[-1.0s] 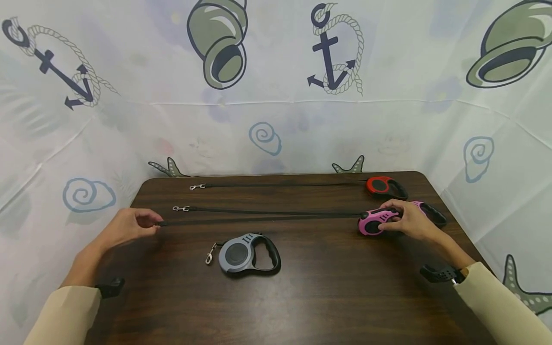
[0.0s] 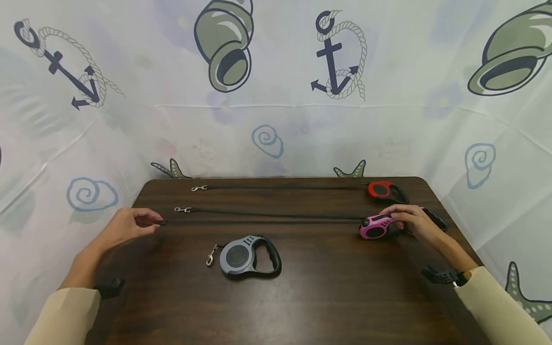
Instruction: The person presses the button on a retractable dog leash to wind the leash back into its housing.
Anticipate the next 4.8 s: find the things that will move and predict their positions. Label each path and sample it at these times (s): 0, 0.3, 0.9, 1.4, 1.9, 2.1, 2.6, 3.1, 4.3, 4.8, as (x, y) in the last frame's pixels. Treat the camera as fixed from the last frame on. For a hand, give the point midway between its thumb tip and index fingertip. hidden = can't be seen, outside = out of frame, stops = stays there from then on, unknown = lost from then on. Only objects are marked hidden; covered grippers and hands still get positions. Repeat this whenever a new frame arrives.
pink retractable dog leash: (379, 226) (380, 224) (382, 221) (383, 220) (381, 216) (378, 215) (374, 214) (372, 216) (361, 217) (359, 218)
left hand: (153, 225) (153, 224) (152, 223) (152, 221) (152, 221) (152, 221) (154, 220) (156, 218) (165, 216) (169, 215)
right hand: (379, 213) (380, 210) (382, 207) (383, 205) (380, 203) (375, 205) (372, 205) (369, 206) (358, 208) (355, 207)

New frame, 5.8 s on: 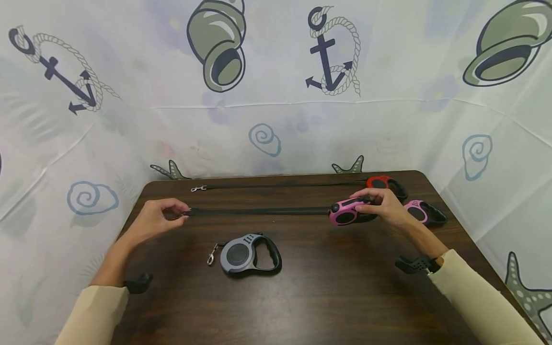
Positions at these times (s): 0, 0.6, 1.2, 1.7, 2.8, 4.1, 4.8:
pink retractable dog leash: (350, 213) (344, 212) (339, 214) (333, 213) (320, 211) (307, 213) (299, 214)
left hand: (181, 215) (189, 215) (195, 215) (206, 214) (219, 213) (236, 213) (244, 214)
right hand: (347, 202) (341, 203) (336, 204) (330, 203) (317, 202) (304, 204) (296, 205)

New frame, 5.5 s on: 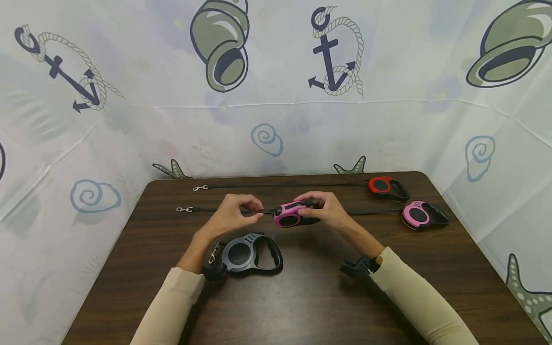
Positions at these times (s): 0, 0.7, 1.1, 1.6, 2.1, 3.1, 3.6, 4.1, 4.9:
pink retractable dog leash: (293, 216) (293, 217) (296, 217) (302, 224) (310, 229) (315, 240) stops
left hand: (255, 214) (262, 214) (266, 215) (277, 222) (287, 224) (292, 235) (292, 237) (292, 239) (282, 229)
right hand: (290, 206) (290, 206) (293, 207) (298, 212) (307, 214) (311, 225) (310, 230) (310, 232) (321, 226)

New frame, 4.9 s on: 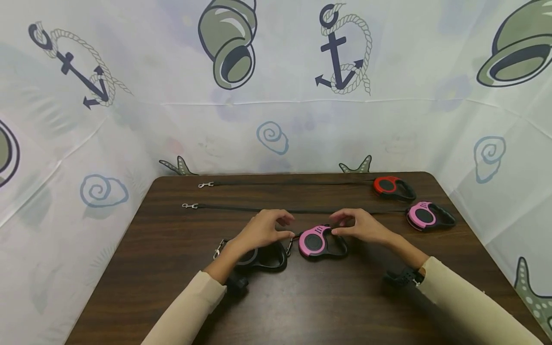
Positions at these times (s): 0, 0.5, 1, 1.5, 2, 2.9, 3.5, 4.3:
left hand: (287, 228) (266, 218) (237, 210) (214, 206) (198, 204) (193, 206) stops
right hand: (325, 225) (341, 216) (357, 210) (381, 207) (403, 205) (410, 208) stops

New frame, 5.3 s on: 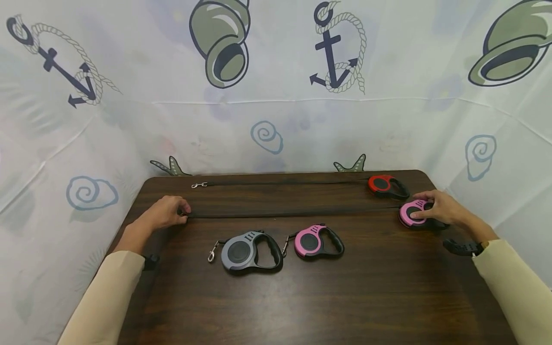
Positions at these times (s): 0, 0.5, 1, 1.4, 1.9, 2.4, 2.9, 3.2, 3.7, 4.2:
left hand: (182, 216) (179, 219) (178, 217) (174, 216) (171, 213) (169, 212) (168, 211) (167, 210) (165, 208) (163, 209)
right hand: (403, 205) (404, 206) (405, 204) (404, 202) (405, 202) (406, 203) (407, 203) (409, 201) (411, 200) (417, 194)

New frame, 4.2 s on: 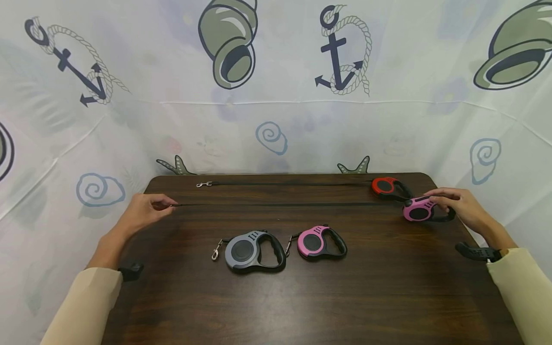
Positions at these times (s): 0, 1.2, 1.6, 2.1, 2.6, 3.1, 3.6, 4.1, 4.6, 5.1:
pink retractable dog leash: (424, 209) (427, 205) (427, 203) (428, 204) (428, 203) (429, 204) (429, 204) (419, 203) (410, 201) (401, 200)
left hand: (169, 207) (170, 207) (173, 207) (171, 207) (173, 209) (171, 211) (169, 211) (181, 205) (187, 203) (193, 202)
right hand: (421, 196) (427, 192) (427, 190) (427, 192) (426, 189) (427, 191) (427, 191) (417, 189) (408, 187) (398, 185)

